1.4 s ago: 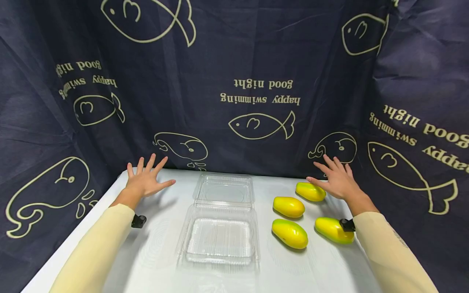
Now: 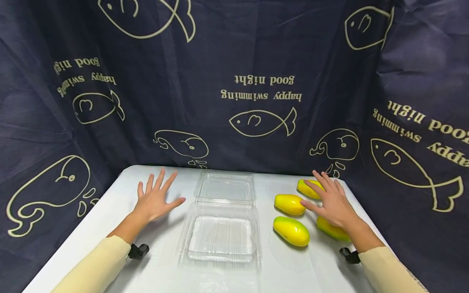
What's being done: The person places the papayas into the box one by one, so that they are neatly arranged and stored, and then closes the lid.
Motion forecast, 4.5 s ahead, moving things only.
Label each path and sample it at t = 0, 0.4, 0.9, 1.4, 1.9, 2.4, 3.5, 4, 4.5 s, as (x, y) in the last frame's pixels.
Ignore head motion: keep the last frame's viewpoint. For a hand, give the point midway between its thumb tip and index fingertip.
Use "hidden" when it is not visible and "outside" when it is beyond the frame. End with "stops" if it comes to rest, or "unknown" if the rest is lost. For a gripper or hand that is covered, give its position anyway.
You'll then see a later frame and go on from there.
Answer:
right hand: (305, 194) (300, 201) (296, 209) (294, 215) (295, 216) (297, 218) (295, 225) (295, 226) (292, 227)

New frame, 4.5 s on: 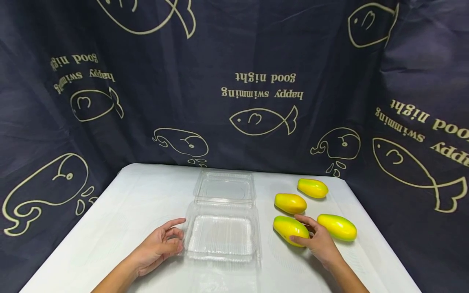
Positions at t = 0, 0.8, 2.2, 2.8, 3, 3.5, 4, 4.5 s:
yellow-green papaya: (291, 231) (290, 231) (286, 227) (281, 223) (280, 222) (275, 221) (268, 219) (261, 218)
right hand: (293, 227) (293, 230) (291, 227) (286, 224) (285, 224) (279, 222) (273, 219) (265, 218)

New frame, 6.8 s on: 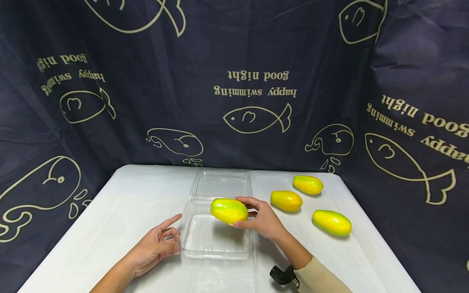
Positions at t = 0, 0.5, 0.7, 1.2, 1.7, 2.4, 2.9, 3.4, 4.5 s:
yellow-green papaya: (229, 212) (224, 212) (223, 212) (218, 213) (215, 213) (212, 213) (209, 214) (207, 215) (202, 215)
right hand: (235, 212) (230, 214) (228, 214) (224, 215) (221, 215) (217, 215) (214, 216) (212, 218) (208, 219)

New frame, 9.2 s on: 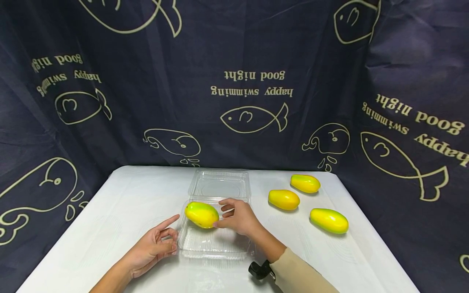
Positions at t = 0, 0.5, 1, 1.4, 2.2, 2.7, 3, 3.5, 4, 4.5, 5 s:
right hand: (216, 216) (219, 213) (225, 210) (232, 209) (249, 210) (267, 212) (279, 211) (298, 214) (316, 216) (331, 217) (340, 217)

